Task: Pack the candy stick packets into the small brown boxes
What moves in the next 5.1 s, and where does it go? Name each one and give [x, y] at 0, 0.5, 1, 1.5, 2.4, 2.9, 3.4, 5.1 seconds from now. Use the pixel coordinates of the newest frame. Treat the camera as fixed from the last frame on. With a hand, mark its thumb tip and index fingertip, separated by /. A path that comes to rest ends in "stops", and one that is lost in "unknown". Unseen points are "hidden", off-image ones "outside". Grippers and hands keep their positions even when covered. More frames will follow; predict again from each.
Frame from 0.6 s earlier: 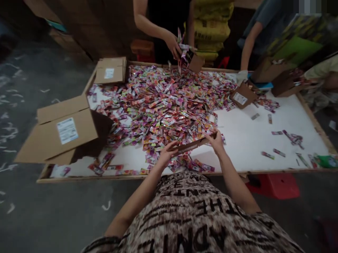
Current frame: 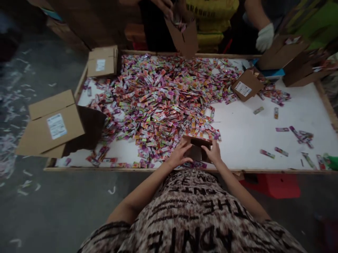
small brown labeled box: [198, 150] [194, 146] [195, 147] [198, 144] [138, 136] [162, 128] [176, 132] hidden
handful of candy stick packets: hidden hidden hidden hidden [170, 133] [182, 123] [177, 132] hidden
left hand: [193, 160]/[192, 146] [192, 147]/[179, 134] [193, 148]/[194, 147] [196, 153]/[204, 136] [141, 144]/[141, 142] [173, 142]/[175, 142] [176, 137]/[171, 129] unknown
right hand: [204, 146]/[208, 139] [205, 143]/[205, 139] [198, 155]/[196, 148] [213, 141]/[212, 140] [170, 128]/[171, 131] [181, 128]/[184, 121] [178, 136]/[179, 133] [199, 120]/[206, 104]

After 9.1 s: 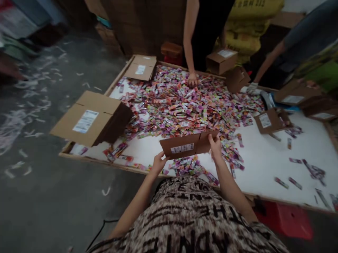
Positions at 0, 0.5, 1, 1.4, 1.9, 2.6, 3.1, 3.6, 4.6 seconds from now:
small brown labeled box: [187, 145] [212, 155] [214, 162] [212, 166] [212, 167] [157, 142] [167, 155] [183, 153] [189, 149]
handful of candy stick packets: hidden hidden hidden hidden hidden hidden hidden [203, 140] [187, 145]

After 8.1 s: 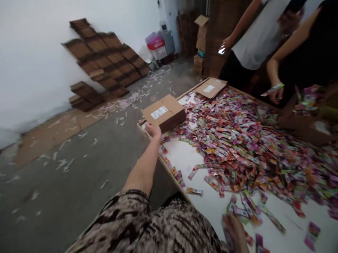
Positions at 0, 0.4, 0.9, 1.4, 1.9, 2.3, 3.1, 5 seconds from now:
small brown labeled box: [161, 110] [163, 111] [194, 141] [216, 185] [219, 187] [220, 195] [203, 197] [202, 149]
left hand: [160, 123]/[158, 124] [155, 122]/[152, 126] [173, 157]/[173, 149] [200, 178]/[199, 175] [204, 179]/[207, 172] [207, 195]/[213, 172] [201, 194]/[204, 188] [200, 149]/[201, 150]

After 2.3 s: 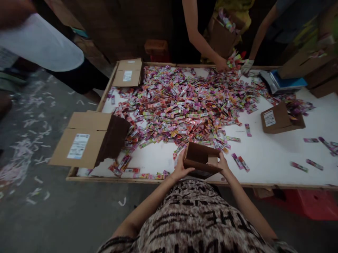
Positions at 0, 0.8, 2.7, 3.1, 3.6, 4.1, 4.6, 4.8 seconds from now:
small brown labeled box: [202, 158] [193, 172] [168, 136] [167, 116] [149, 163] [155, 159] [154, 158] [160, 153]
left hand: [194, 168]/[186, 148] [191, 172]/[189, 166] [164, 140]/[166, 140] [164, 123]/[153, 112] [142, 168]/[142, 166] [149, 163]/[146, 160] [149, 163]/[147, 160] [156, 160]/[153, 157]
right hand: [208, 162]/[214, 153] [200, 176]/[196, 174] [192, 120]/[190, 122] unknown

